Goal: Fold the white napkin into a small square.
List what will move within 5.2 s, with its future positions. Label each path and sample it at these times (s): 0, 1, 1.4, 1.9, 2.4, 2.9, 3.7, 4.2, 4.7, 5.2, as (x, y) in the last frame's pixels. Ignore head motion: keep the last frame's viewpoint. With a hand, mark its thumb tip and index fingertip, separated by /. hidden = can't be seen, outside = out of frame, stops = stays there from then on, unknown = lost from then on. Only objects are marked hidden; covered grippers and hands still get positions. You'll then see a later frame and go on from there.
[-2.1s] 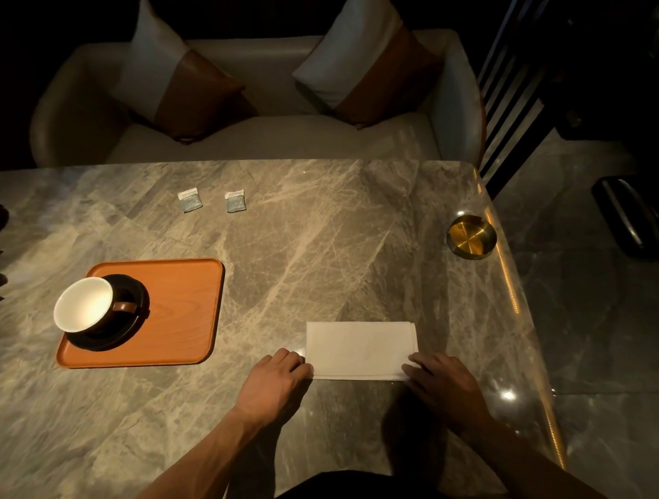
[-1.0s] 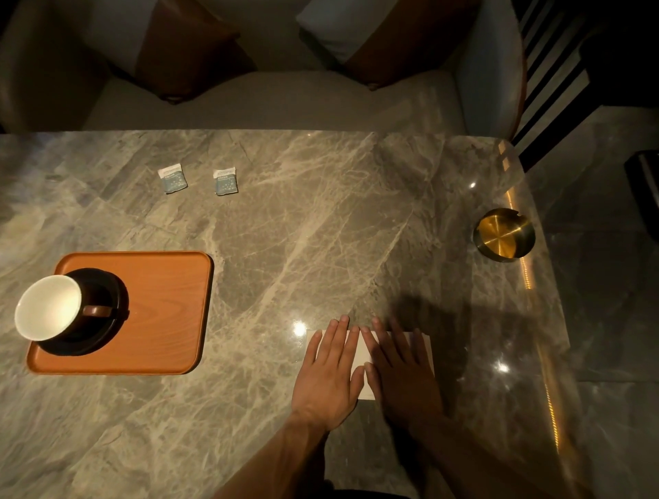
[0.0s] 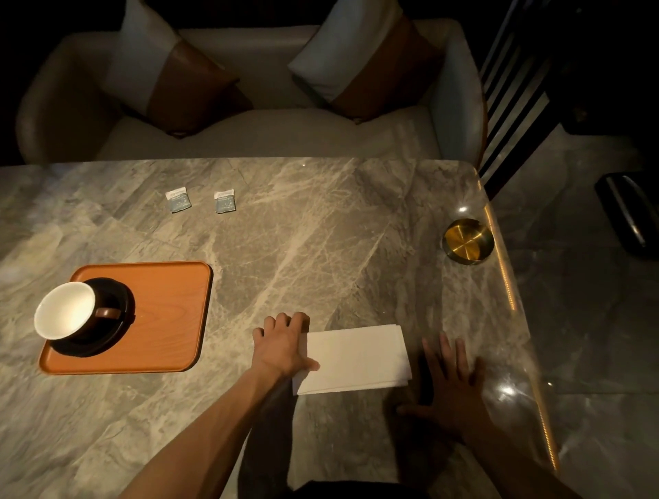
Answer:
white napkin: (352, 360) (354, 364) (376, 354) (398, 347) (376, 353) (376, 350) (374, 353) (375, 355) (371, 353) (379, 357)
left hand: (320, 361)/(303, 323) (308, 365)/(302, 349) (353, 344)/(341, 322) (395, 340)/(388, 322) (407, 345)/(396, 324) (400, 358)/(399, 343) (373, 349)/(364, 321) (373, 357)/(358, 325) (372, 353)/(348, 314) (367, 369)/(349, 360)
right hand: (398, 408)/(427, 339) (398, 407)/(427, 339) (397, 407)/(422, 345) (393, 407)/(406, 347) (396, 408)/(407, 349) (396, 408)/(406, 349) (376, 357)/(375, 326) (379, 363)/(382, 323) stops

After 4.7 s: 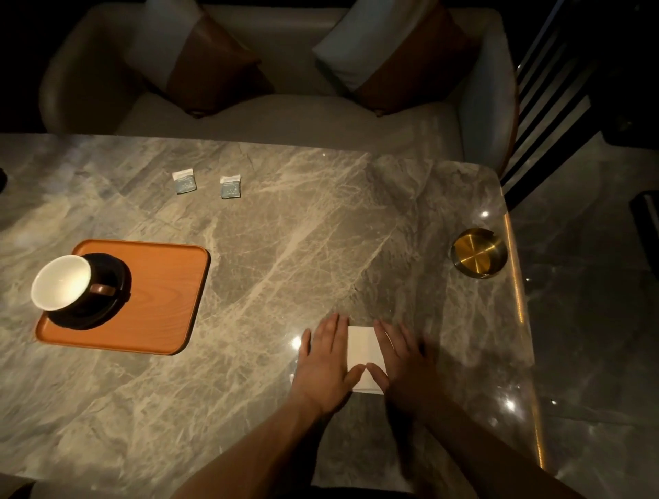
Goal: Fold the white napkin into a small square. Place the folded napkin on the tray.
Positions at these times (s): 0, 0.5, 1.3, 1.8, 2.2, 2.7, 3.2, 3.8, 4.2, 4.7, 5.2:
white napkin: (361, 359) (370, 359) (355, 356) (332, 332) (270, 311) (200, 304) (187, 303) (194, 323) stops
left hand: (361, 360)/(342, 317) (354, 376)/(337, 364) (335, 365)/(329, 352) (291, 373)/(292, 340) (196, 339)/(202, 306) (96, 317)/(105, 287) (111, 310)/(115, 285) (136, 327)/(144, 301) (142, 337)/(144, 298) (136, 337)/(132, 303) (128, 334)/(133, 309)
right hand: (368, 366)/(378, 332) (371, 370)/(377, 327) (365, 383)/(367, 349) (330, 369)/(341, 336) (236, 345)/(247, 318) (144, 325)/(157, 303) (147, 312)/(158, 291) (162, 331)/(179, 309) (171, 332)/(188, 310) (166, 338)/(193, 303) (165, 340)/(196, 304)

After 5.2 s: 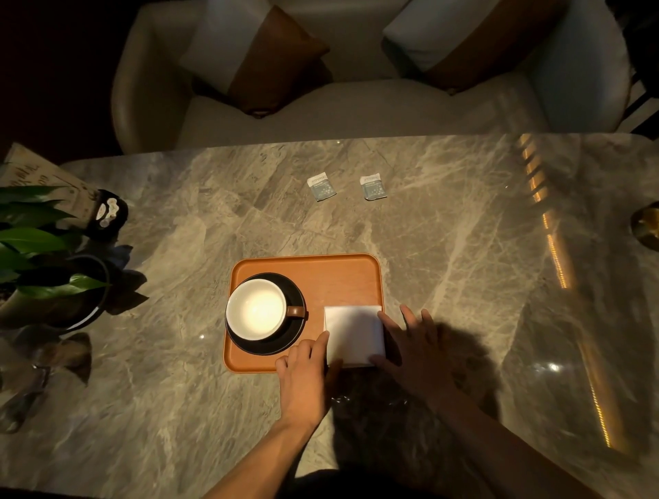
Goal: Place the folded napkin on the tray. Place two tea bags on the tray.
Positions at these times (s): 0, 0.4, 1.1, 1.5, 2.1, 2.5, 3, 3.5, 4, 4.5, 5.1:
small tea bag with white top: (321, 187) (321, 187) (321, 187) (321, 187) (321, 187) (322, 186) (323, 184) (323, 185) (328, 216) (328, 258) (333, 278)
small tea bag with white top: (373, 187) (373, 187) (373, 187) (373, 187) (373, 187) (372, 189) (376, 189) (375, 191) (371, 219) (366, 259) (360, 275)
left hand: (333, 354)/(324, 328) (335, 353)/(324, 327) (345, 290)/(335, 274) (304, 230)/(294, 218) (313, 191)/(301, 175) (323, 191)/(312, 174) (323, 193)/(314, 177) (316, 188)/(316, 183) (322, 214)/(322, 211) (322, 254)/(322, 251) (328, 265)/(328, 261)
right hand: (371, 356)/(382, 315) (370, 356)/(383, 314) (416, 277)/(410, 263) (399, 218)/(395, 206) (371, 189)/(366, 165) (374, 197)/(372, 176) (376, 192)/(378, 176) (376, 190)/(378, 183) (373, 216)/(373, 209) (366, 256)/(365, 251) (360, 266)/(357, 256)

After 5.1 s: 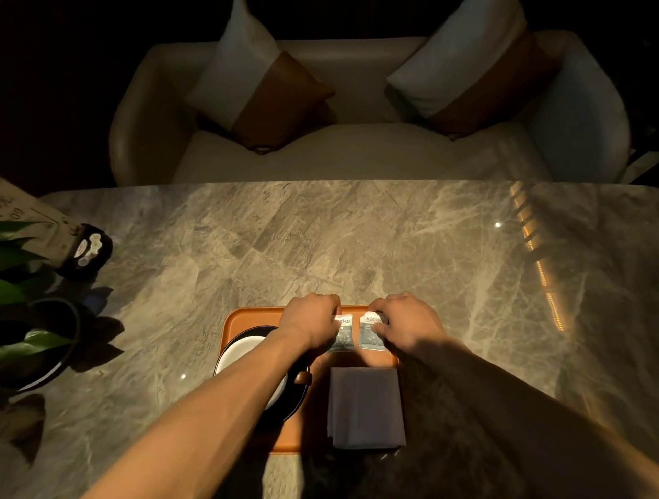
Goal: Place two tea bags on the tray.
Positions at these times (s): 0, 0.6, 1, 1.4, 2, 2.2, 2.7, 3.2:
left hand: (336, 318)/(336, 313) (346, 343)/(336, 312) (345, 345)/(336, 312) (344, 345)/(340, 310) (351, 346)/(348, 311) (351, 345)/(348, 311) (352, 343)/(350, 310) (349, 341)/(346, 305)
right hand: (373, 321)/(368, 307) (365, 347)/(370, 311) (367, 347)/(370, 308) (374, 361)/(380, 321) (376, 362)/(381, 320) (377, 363)/(382, 322) (375, 356)/(380, 315) (377, 343)/(379, 302)

